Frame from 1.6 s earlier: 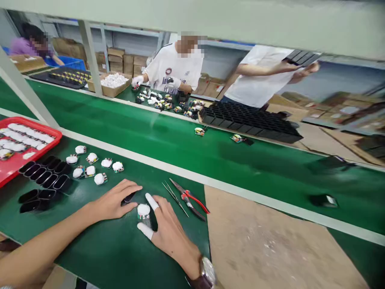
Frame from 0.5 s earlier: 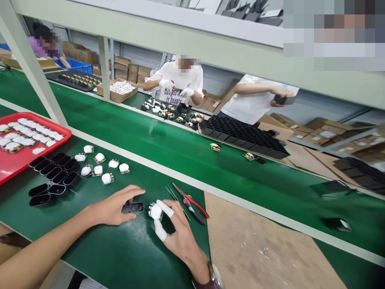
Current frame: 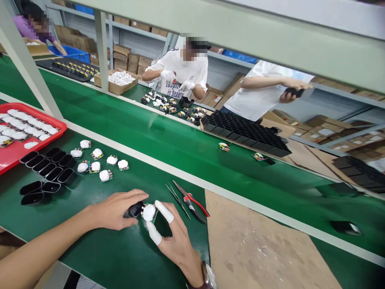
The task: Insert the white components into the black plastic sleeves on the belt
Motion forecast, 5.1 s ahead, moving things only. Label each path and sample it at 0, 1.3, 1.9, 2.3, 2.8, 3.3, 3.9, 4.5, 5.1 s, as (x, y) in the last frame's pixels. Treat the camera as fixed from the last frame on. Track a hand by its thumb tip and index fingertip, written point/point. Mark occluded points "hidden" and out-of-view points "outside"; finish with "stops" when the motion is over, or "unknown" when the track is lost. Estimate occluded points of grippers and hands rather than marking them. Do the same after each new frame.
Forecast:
black plastic sleeve: (135, 210) (138, 210) (136, 210) (144, 209) (141, 211) (140, 210) (139, 212) (140, 211) (144, 211)
metal tweezers: (178, 200) (178, 200) (178, 200) (178, 200) (159, 213) (155, 211) (150, 209) (153, 212) (169, 207)
left hand: (135, 221)/(150, 197) (143, 215)/(150, 203) (142, 218)/(150, 204) (138, 212)/(149, 199) (141, 215)/(144, 208) (142, 218)/(143, 209) (143, 220)/(145, 210) (142, 218)/(147, 210) (141, 217)/(145, 220)
right hand: (155, 220)/(155, 202) (152, 220)/(150, 200) (146, 222)/(143, 212) (163, 207)/(164, 192) (169, 219)/(160, 210) (171, 225)/(164, 230) (163, 217)/(157, 218) (169, 221)/(163, 227) (179, 214)/(172, 208)

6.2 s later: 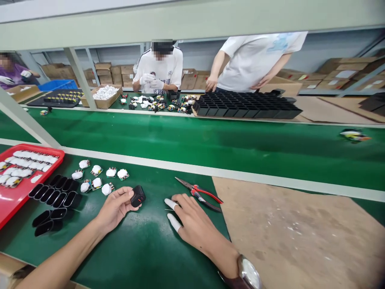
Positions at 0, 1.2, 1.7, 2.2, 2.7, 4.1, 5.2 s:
black plastic sleeve: (138, 196) (123, 163) stops
black plastic sleeve: (45, 229) (45, 229) (29, 248) (110, 221) (130, 208) (134, 221) (137, 216)
white component with circuit board: (123, 174) (123, 174) (131, 183) (149, 210) (154, 213) (139, 223) (145, 217)
metal tweezers: (170, 210) (186, 205) stops
left hand: (133, 191)/(133, 193) (54, 207)/(52, 203) (33, 248)/(32, 250) (119, 226)/(118, 225) (135, 228)/(137, 196) (143, 223)/(136, 211) (145, 224)/(144, 206)
right hand: (173, 211)/(167, 202) (158, 205)/(152, 195) (132, 189)/(130, 187) (157, 214)/(142, 209) (161, 217)/(154, 206) (148, 230)/(137, 215) (152, 225)/(143, 214)

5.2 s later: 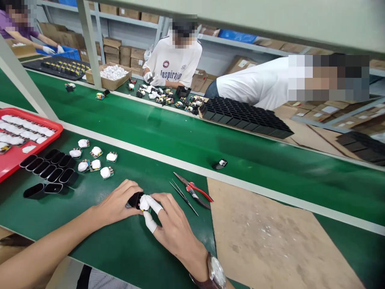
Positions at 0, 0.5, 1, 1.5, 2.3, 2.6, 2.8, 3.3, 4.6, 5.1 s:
black plastic sleeve: (135, 201) (136, 201) (135, 203) (135, 203) (135, 203) (135, 204) (136, 203) (136, 204) (131, 205) (142, 205)
white component with circuit board: (144, 202) (143, 203) (142, 203) (141, 203) (140, 203) (141, 204) (141, 204) (141, 204) (136, 203) (144, 204)
left hand: (143, 209)/(143, 193) (142, 208)/(143, 193) (143, 211)/(143, 194) (143, 212)/(143, 194) (142, 211)/(143, 194) (143, 212)/(143, 195) (143, 212)/(143, 195) (144, 216)/(141, 194) (138, 211)/(142, 198) (138, 208)/(140, 210)
right hand: (151, 210)/(145, 200) (149, 210)/(143, 202) (151, 213)/(145, 209) (149, 213)/(141, 202) (149, 213)/(141, 203) (151, 214)/(145, 212) (150, 212)/(143, 204) (153, 212)/(148, 195) (143, 213)/(138, 201) (160, 203)/(158, 189)

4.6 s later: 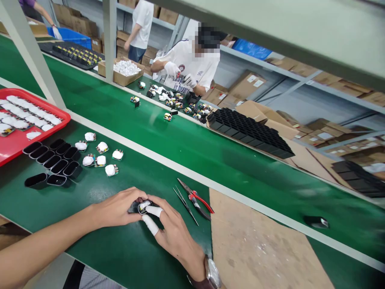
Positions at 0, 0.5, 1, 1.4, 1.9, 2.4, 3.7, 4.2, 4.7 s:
black plastic sleeve: (136, 207) (154, 208) (153, 211) (150, 214) (146, 215) (147, 211) (160, 220) (204, 162) (214, 167)
white component with circuit board: (144, 207) (157, 207) (156, 210) (152, 214) (151, 214) (151, 211) (164, 221) (207, 160) (217, 164)
metal tweezers: (186, 206) (186, 206) (166, 206) (157, 209) (155, 208) (155, 208) (168, 193) (167, 187) (167, 185)
left hand: (141, 214)/(147, 201) (143, 211)/(145, 213) (144, 216)/(152, 197) (143, 224)/(155, 195) (141, 222)/(157, 197) (138, 213)/(157, 196) (146, 218)/(155, 215) (158, 154)/(154, 155) (149, 134)/(144, 126)
right hand: (148, 217)/(145, 204) (165, 208)/(166, 194) (178, 216)/(169, 209) (175, 229)/(166, 234) (174, 227)/(164, 231) (170, 222)/(162, 226) (181, 204)/(174, 197) (188, 207)/(179, 195) (189, 207)/(182, 197)

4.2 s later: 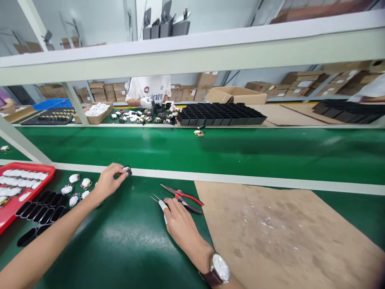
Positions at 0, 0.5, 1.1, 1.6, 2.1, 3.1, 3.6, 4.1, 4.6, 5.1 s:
black plastic sleeve: (126, 171) (135, 171) stops
white component with circuit board: (126, 169) (135, 169) stops
black plastic sleeve: (43, 231) hidden hidden (87, 236) (118, 214) (113, 215) (113, 220) (112, 220) (112, 219) (115, 221)
white component with circuit board: (96, 202) (96, 202) (92, 204) (132, 222) (141, 219) (131, 216) (116, 221) (114, 221) stops
left hand: (126, 174)/(125, 175) (112, 161)/(109, 156) (48, 238)/(44, 236) (91, 239)/(94, 241) (129, 231)/(126, 200) (116, 221)/(127, 215) (124, 226)/(125, 202) (123, 225)/(125, 204) (124, 224)/(125, 205) (127, 230)/(128, 205)
right hand: (172, 212)/(161, 203) (171, 211)/(162, 204) (91, 216)/(90, 207) (141, 228)/(126, 219) (149, 224)/(141, 209) (145, 219)/(134, 207) (133, 225)/(122, 215) (132, 225)/(120, 216) (132, 225)/(122, 216) (130, 231)/(124, 218)

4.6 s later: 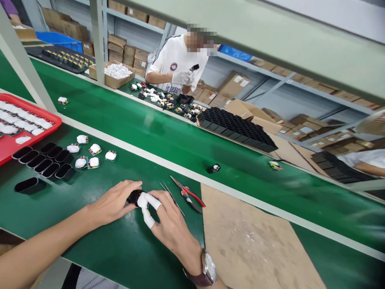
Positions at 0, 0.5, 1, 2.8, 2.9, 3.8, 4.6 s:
black plastic sleeve: (135, 197) (138, 200) (133, 203) (147, 139) stops
white component with circuit board: (142, 200) (143, 200) (140, 201) (148, 136) stops
black plastic sleeve: (28, 186) (28, 186) (28, 186) (28, 186) (30, 187) (60, 200) (133, 185)
white component with circuit board: (111, 156) (111, 156) (111, 156) (111, 156) (111, 156) (137, 194) (149, 193)
left hand: (134, 201)/(142, 185) (136, 207)/(144, 185) (135, 207)/(141, 204) (122, 148)/(126, 135) (90, 148)/(92, 136) (63, 205)/(74, 185) (136, 197)/(142, 172)

